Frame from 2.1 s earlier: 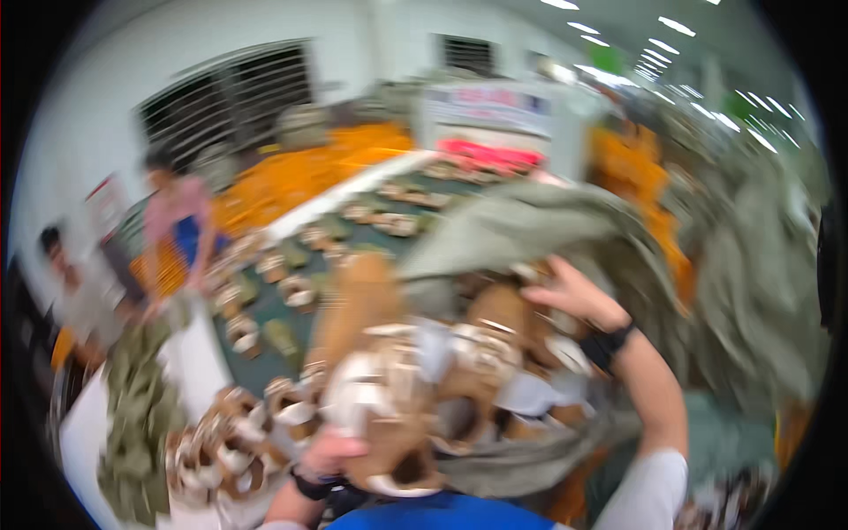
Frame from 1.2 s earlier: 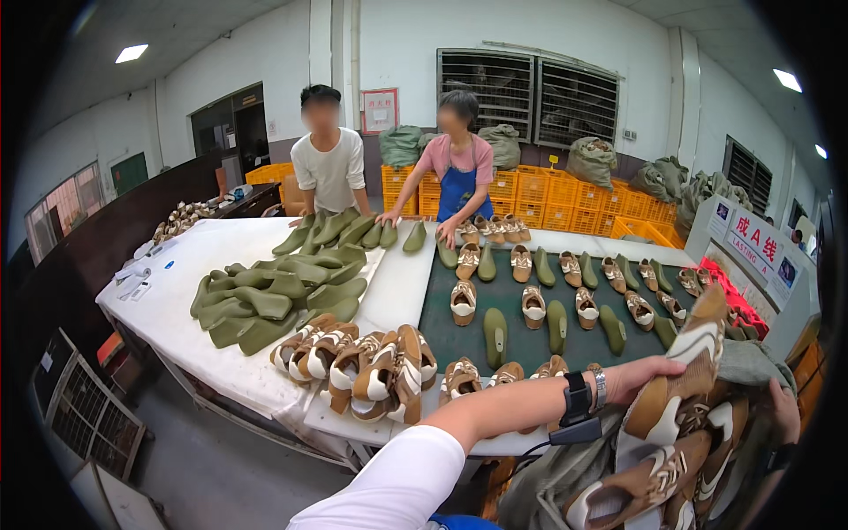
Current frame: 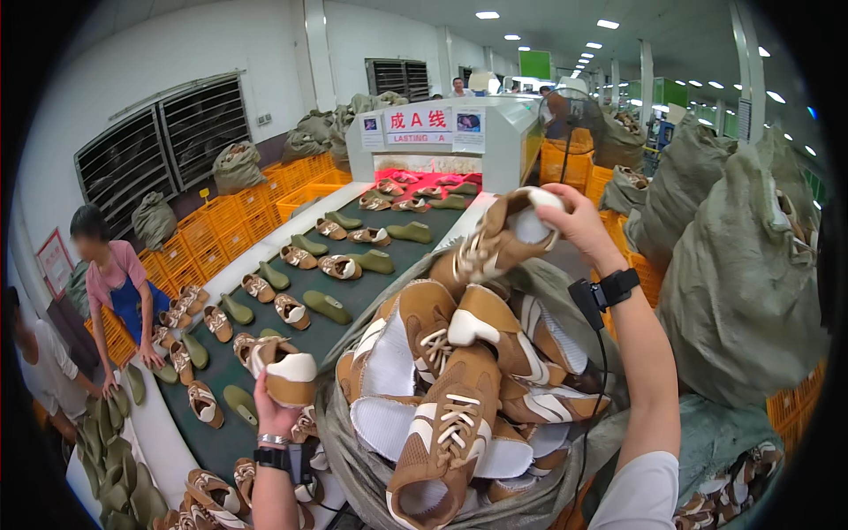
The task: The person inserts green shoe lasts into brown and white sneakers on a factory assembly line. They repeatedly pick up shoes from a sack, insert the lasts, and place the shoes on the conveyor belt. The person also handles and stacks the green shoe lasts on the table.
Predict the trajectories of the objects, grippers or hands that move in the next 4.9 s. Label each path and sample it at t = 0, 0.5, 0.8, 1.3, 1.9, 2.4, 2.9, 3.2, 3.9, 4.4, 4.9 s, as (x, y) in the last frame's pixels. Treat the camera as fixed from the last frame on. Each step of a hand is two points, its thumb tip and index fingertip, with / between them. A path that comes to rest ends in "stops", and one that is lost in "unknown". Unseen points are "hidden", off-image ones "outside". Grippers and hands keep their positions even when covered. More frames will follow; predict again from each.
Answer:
brown and white sneaker: (281, 368) (249, 404) (243, 421) (263, 432) (271, 469) (271, 424) (214, 390) (163, 415) (193, 413) (205, 410) (212, 439)
brown and white sneaker: (501, 238) (593, 310) (600, 331) (523, 342) stops
brown and white sneaker: (375, 351) (375, 351) (375, 351) (375, 351) (386, 357) (335, 258) (272, 450) (217, 455) (241, 464) (260, 480) (263, 503)
brown and white sneaker: (391, 424) (391, 424) (391, 424) (391, 424) (391, 424) (391, 424) (391, 424) (391, 424) (470, 345) (470, 438) (466, 436)
brown and white sneaker: (447, 437) (447, 437) (447, 437) (447, 437) (447, 437) (447, 437) (447, 437) (447, 437) (452, 425) (455, 490) (455, 490)
left hand: (263, 367)/(286, 356) (221, 410)/(247, 391) (213, 426)/(237, 401) (232, 448)/(260, 425) (250, 496)/(273, 473) (264, 455)/(279, 429) (274, 490)/(262, 449) (207, 472)/(197, 454) (223, 482)/(226, 461) (235, 499)/(232, 465) (233, 516)/(242, 491)
right hand: (537, 210)/(538, 193) (640, 310)/(608, 310) (642, 316)/(632, 315) (584, 319)/(599, 290) (425, 336)/(400, 316) (394, 263)/(389, 211) outside/(290, 511) (363, 427)/(347, 388) (485, 334)/(481, 310) (486, 424)/(468, 424) (337, 364)/(359, 348)

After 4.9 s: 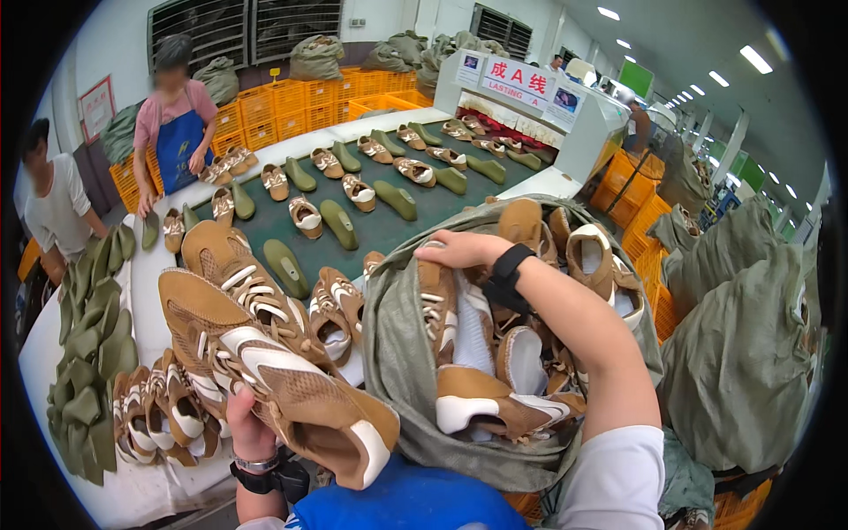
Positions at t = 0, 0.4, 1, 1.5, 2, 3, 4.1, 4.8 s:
brown and white sneaker: (249, 289) (252, 291) (277, 287) (258, 302) (243, 309) (259, 297) hidden hidden
brown and white sneaker: (278, 378) (283, 374) (288, 371) (272, 387) (268, 398) (273, 382) hidden hidden
brown and white sneaker: (470, 318) (477, 276) (612, 226) (545, 305) (495, 333) (495, 333) hidden hidden
brown and white sneaker: (436, 307) (436, 307) (436, 307) (436, 307) (430, 297) (548, 220) (128, 357) (106, 340)
left hand: (239, 386)/(259, 358) (244, 389)/(261, 356) (238, 368)/(258, 352) (217, 381)/(241, 365) (222, 404)/(240, 380) (229, 374)/(250, 362) (129, 352)/(139, 342) (108, 338)/(117, 334)
right hand: (416, 251)/(434, 247) (477, 193)/(469, 206) (681, 178)/(646, 137) (494, 321)/(489, 297) (431, 288)/(437, 244) (630, 180)/(623, 167) (117, 250)/(125, 250) (101, 267)/(112, 260)

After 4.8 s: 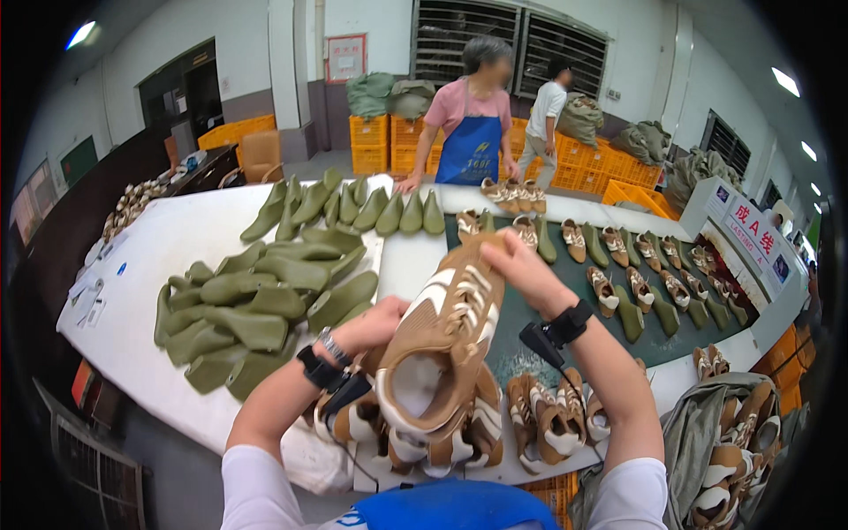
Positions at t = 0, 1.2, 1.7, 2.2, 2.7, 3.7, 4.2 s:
green shoe last: (345, 330) (345, 330) (345, 330) (345, 330) (347, 321) (505, 315) (526, 308)
brown and white sneaker: hidden hidden hidden (532, 421) (532, 421) (547, 415) (570, 388)
left hand: (428, 328)/(432, 325) (330, 432)/(318, 403) (323, 369)/(313, 351) (320, 344)/(312, 337) (329, 326)/(316, 315) (506, 326)/(499, 313) (522, 345)/(520, 327)
right hand: (480, 252)/(480, 248) (442, 293)/(435, 284) (513, 397)/(503, 373) (487, 476)/(479, 456) (473, 478)/(467, 461) (550, 471)/(555, 462) (555, 449)/(562, 433)

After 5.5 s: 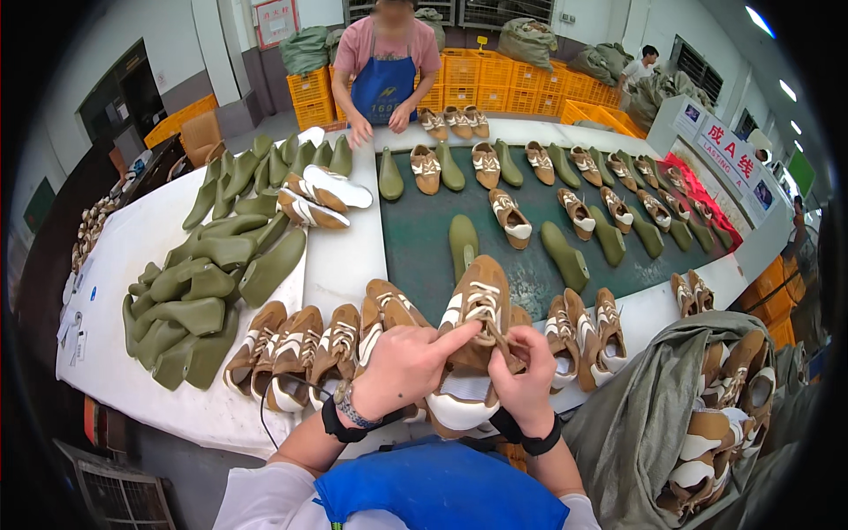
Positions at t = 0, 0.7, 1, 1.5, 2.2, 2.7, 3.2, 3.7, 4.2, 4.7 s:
green shoe last: (464, 245) (464, 245) (464, 245) (470, 249) (476, 246) (481, 249) (506, 256) stops
brown and white sneaker: (470, 344) (428, 316) (439, 249) (436, 230) (436, 230) (436, 230) (438, 226) (463, 231) (470, 233) (470, 233)
brown and white sneaker: (337, 355) (337, 355) (337, 355) (337, 355) (337, 355) (337, 355) (337, 355) (338, 343) (339, 317) (336, 320)
left hand: (440, 353)/(473, 324) (413, 323)/(422, 286) (376, 367)/(369, 332) (334, 395)/(326, 370) (333, 401)/(312, 371) (321, 400)/(311, 374) (321, 409)/(311, 385) (313, 399)/(311, 388) (322, 353)/(320, 343) (327, 357)/(310, 324)
right hand: (496, 349)/(511, 332) (447, 378)/(453, 355) (444, 269)/(446, 254) (485, 271)/(484, 253) (498, 273)/(499, 255) (498, 270)/(485, 256) (435, 257)/(429, 242) (466, 267)/(466, 250) (374, 363)/(375, 306) (364, 349)/(348, 320)

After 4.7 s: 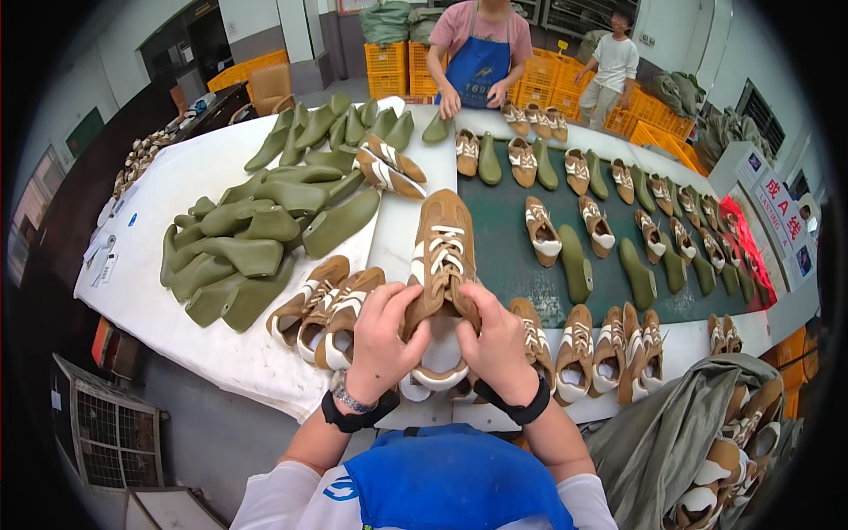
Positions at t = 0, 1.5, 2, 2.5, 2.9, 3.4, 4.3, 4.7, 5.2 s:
brown and white sneaker: (441, 285) (476, 299) (494, 290) (638, 151) (483, 235) (485, 222) stops
green shoe last: (258, 294) (258, 294) (258, 294) (258, 294) (258, 294) (258, 294) (271, 311) (280, 337) (571, 262)
left hand: (420, 322)/(414, 284) (468, 344)/(479, 349) (470, 318)/(480, 279) (321, 329)/(316, 308) (323, 346)/(323, 339) (294, 320)/(279, 296) (266, 327)/(256, 334) (269, 365)/(281, 364) (459, 391)/(477, 360)
right hand: (463, 319)/(459, 287) (524, 318)/(532, 296) (505, 372)/(509, 346) (655, 155)/(659, 148) (480, 244)/(483, 241) (526, 263)/(519, 253) (542, 349)/(537, 334) (501, 373)/(490, 345) (590, 266)/(560, 270)

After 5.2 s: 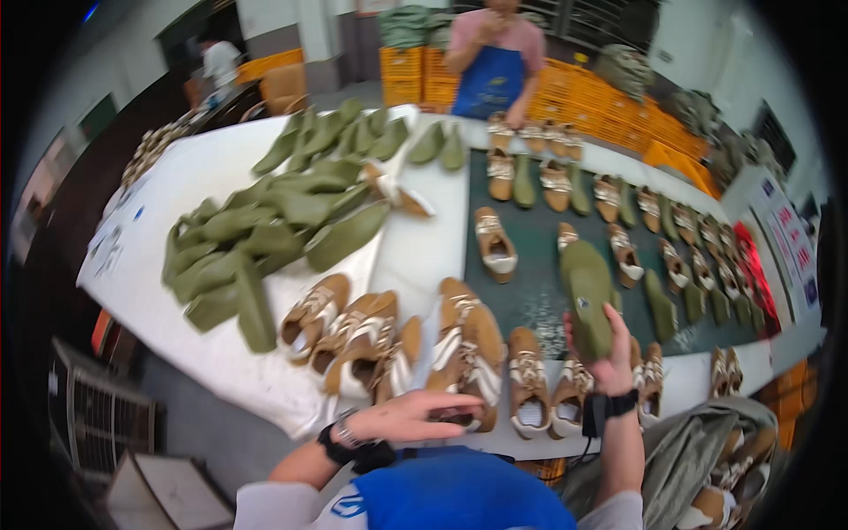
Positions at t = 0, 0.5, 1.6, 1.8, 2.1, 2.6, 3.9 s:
green shoe last: (587, 298) (555, 300) (541, 289) stops
brown and white sneaker: hidden hidden (708, 504) (708, 504) (708, 504) (708, 504) (761, 395)
brown and white sneaker: hidden hidden outside outside outside outside (710, 517)
left hand: (457, 434)/(479, 402) (391, 407)/(399, 382) (433, 425)/(456, 410) (449, 443)/(476, 434) (486, 484)/(513, 474) (679, 488)/(692, 474) (760, 340)/(763, 324)
right hand: (607, 305)/(575, 306) (573, 318)/(561, 326) (616, 448)/(631, 436) outside (609, 514)/(616, 514) (696, 500)/(725, 479) (659, 524)/(686, 505)

